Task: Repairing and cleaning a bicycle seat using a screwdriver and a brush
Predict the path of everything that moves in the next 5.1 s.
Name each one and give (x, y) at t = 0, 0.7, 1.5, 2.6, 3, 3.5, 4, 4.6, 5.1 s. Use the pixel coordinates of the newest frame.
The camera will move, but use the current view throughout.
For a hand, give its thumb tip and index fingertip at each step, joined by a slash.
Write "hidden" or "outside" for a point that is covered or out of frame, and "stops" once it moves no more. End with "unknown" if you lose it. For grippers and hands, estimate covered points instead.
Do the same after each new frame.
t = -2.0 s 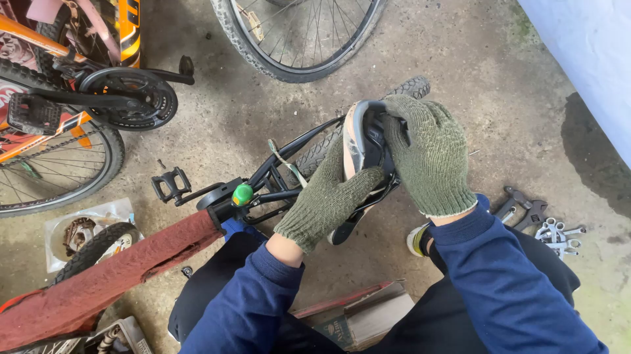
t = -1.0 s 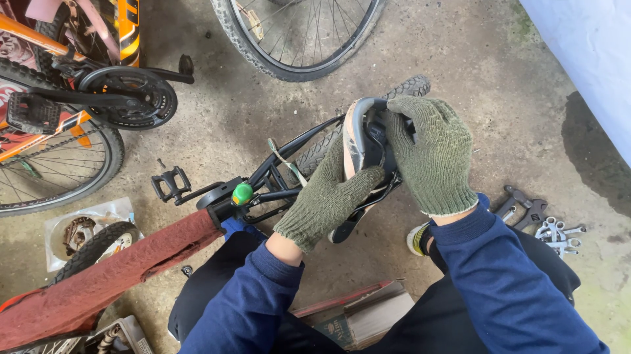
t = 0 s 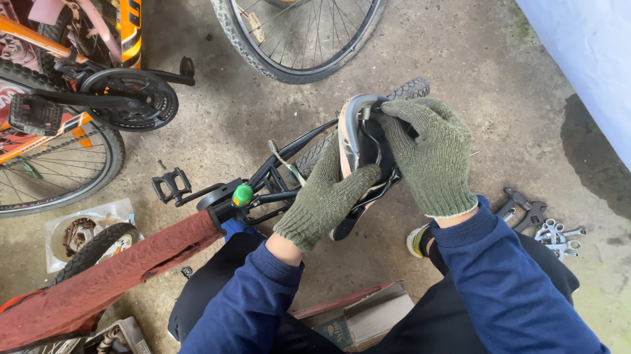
bicycle seat: (365, 159) (364, 159) (365, 159) (366, 139) (366, 134) (371, 136) (399, 147) (366, 149) (359, 162)
green and yellow screwdriver: (243, 196) (243, 196) (243, 196) (243, 196) (243, 196) (253, 200) (275, 171) (460, 83) (549, 75)
left hand: (374, 175)/(358, 125) (372, 176)/(359, 123) (365, 172)/(356, 142) (344, 160)/(348, 131) (342, 168)/(345, 143) (346, 171)/(347, 143) (345, 184)/(344, 159) (325, 142)/(328, 130) (315, 147)/(335, 134)
right hand: (387, 124)/(385, 108) (385, 126)/(383, 108) (389, 124)/(388, 107) (444, 107)/(456, 91) (440, 104)/(452, 93) (424, 153)/(430, 149) (451, 89)/(456, 89) (460, 76)/(459, 85) (628, 59)/(586, 56)

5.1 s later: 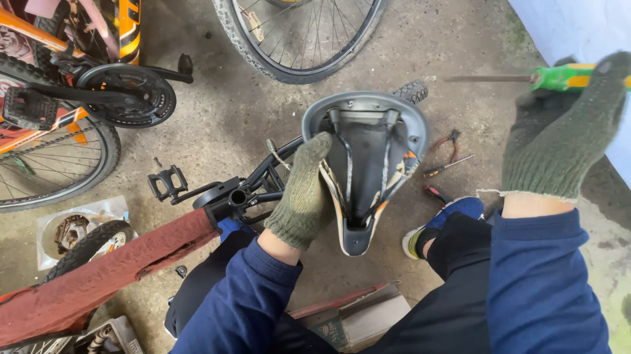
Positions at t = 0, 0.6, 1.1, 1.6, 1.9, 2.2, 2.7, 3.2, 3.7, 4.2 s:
green and yellow screwdriver: (552, 78) (514, 123) (485, 133) (477, 133) (472, 136) (467, 141) (464, 142) (461, 142) (451, 144) (449, 139)
left hand: (321, 145)/(339, 133) (333, 143)/(342, 130) (335, 146)/(338, 131) stops
right hand: (624, 66)/(584, 62) (544, 123)/(591, 98) (492, 140)/(547, 131) (475, 135)/(546, 107) (466, 139)/(540, 108) (452, 143)/(529, 120) (454, 145)/(528, 118) (448, 144)/(524, 121) (429, 144)/(506, 114) (419, 133)/(555, 139)

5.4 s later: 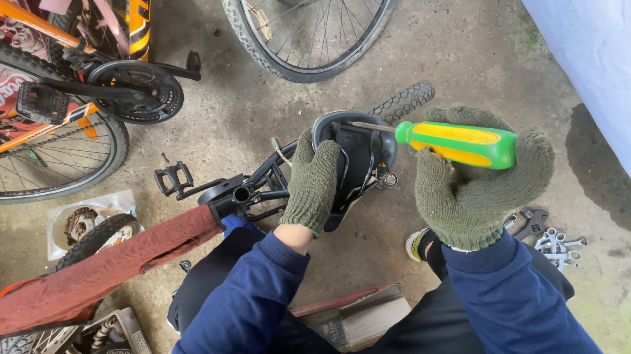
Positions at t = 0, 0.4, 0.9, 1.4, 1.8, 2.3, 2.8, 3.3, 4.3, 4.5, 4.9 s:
green and yellow screwdriver: (436, 139) (437, 138) (435, 138) (431, 135) (433, 134) (433, 133) (431, 137) (431, 136) (438, 131) (437, 127) (444, 128)
left hand: (330, 148)/(330, 129) (331, 148)/(330, 131) (334, 149)/(332, 130) (329, 148)/(329, 130) (332, 149)/(328, 131) (329, 150)/(327, 130) (339, 153)/(348, 126) (334, 153)/(342, 125) (335, 155)/(337, 132) (331, 153)/(328, 132) (333, 154)/(331, 133)
right hand: (444, 145)/(514, 124) (434, 137)/(474, 112) (421, 142)/(473, 117) (442, 146)/(521, 131) (431, 135)/(514, 127) (424, 139)/(493, 120) (422, 136)/(511, 123) (433, 149)/(477, 115) (447, 137)/(541, 114) (447, 138)/(515, 108) (455, 134)/(548, 115)

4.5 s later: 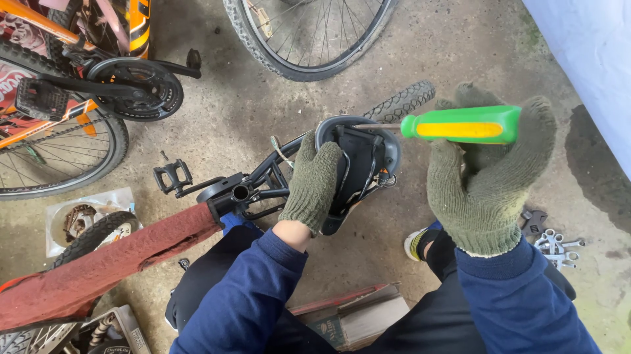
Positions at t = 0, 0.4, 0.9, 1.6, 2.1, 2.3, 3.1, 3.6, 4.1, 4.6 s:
right hand: (448, 137)/(517, 107) (456, 133)/(551, 114) (458, 134)/(560, 112) (459, 139)/(558, 119) (458, 145)/(537, 112) (439, 146)/(504, 125) (459, 145)/(536, 113) (458, 138)/(542, 107) (445, 133)/(525, 109) (453, 139)/(532, 110)

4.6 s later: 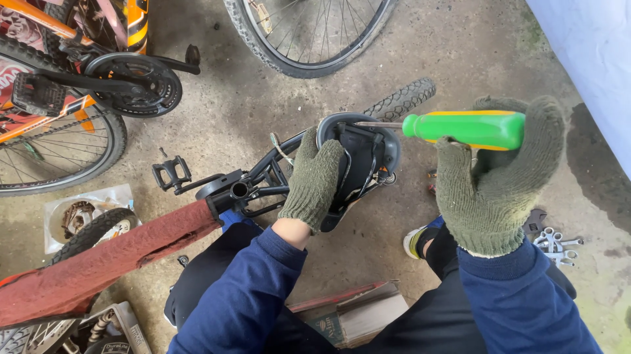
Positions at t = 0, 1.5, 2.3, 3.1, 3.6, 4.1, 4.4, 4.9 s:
bicycle seat: (357, 163) (341, 149) (282, 116) (291, 121) (321, 144) (336, 174) (338, 173) (353, 98)
green and yellow screwdriver: (441, 128) (436, 118) (374, 122) (385, 129) (461, 141) (415, 198) (409, 202) (426, 183)
left hand: (334, 149)/(325, 129) (323, 144)/(316, 116) (266, 124)/(264, 84) (274, 127)/(270, 88) (295, 132)/(295, 105) (319, 148)/(329, 125) (324, 144)/(330, 114) (275, 116)/(236, 95)
right hand: (456, 138)/(538, 109) (458, 123)/(541, 85) (399, 154)/(413, 123) (425, 168)/(428, 128) (511, 114)/(504, 117) (374, 162)/(380, 152) (365, 176)/(371, 154) (419, 115)/(417, 119)

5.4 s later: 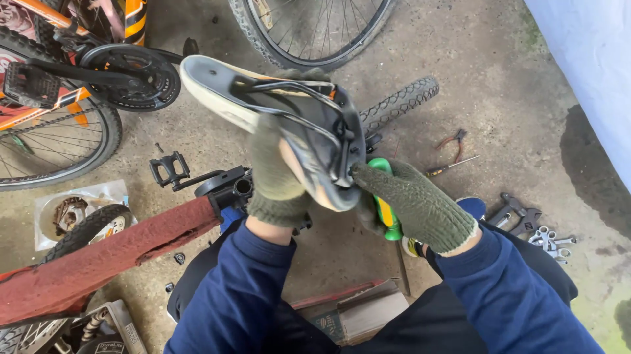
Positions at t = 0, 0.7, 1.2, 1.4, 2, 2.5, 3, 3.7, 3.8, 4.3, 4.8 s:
bicycle seat: (291, 126) (302, 135) (303, 137) (303, 137) (302, 135) (301, 134) (284, 128) (270, 122) (266, 122) (271, 124) (271, 124)
green and yellow screwdriver: (390, 222) (495, 136) (484, 136) (483, 135) (478, 134) (477, 133) (454, 122) (443, 115) (441, 116) (442, 122) (437, 125)
left hand: (325, 140)/(300, 74) (272, 171)/(273, 139) (259, 180)/(268, 151) (254, 181)/(266, 155) (259, 140)/(282, 115) (270, 111)/(299, 89) (259, 106)/(286, 80) (244, 99)/(272, 75) stops
right hand: (357, 168)/(359, 181) (595, 108)/(621, 74) (565, 106)/(606, 84) (560, 107)/(615, 82) (566, 106)/(608, 81) (563, 103)/(602, 76) (499, 98)/(583, 63) (493, 101)/(561, 51) (491, 102)/(543, 54) (487, 105)/(525, 66) (493, 100)/(526, 61)

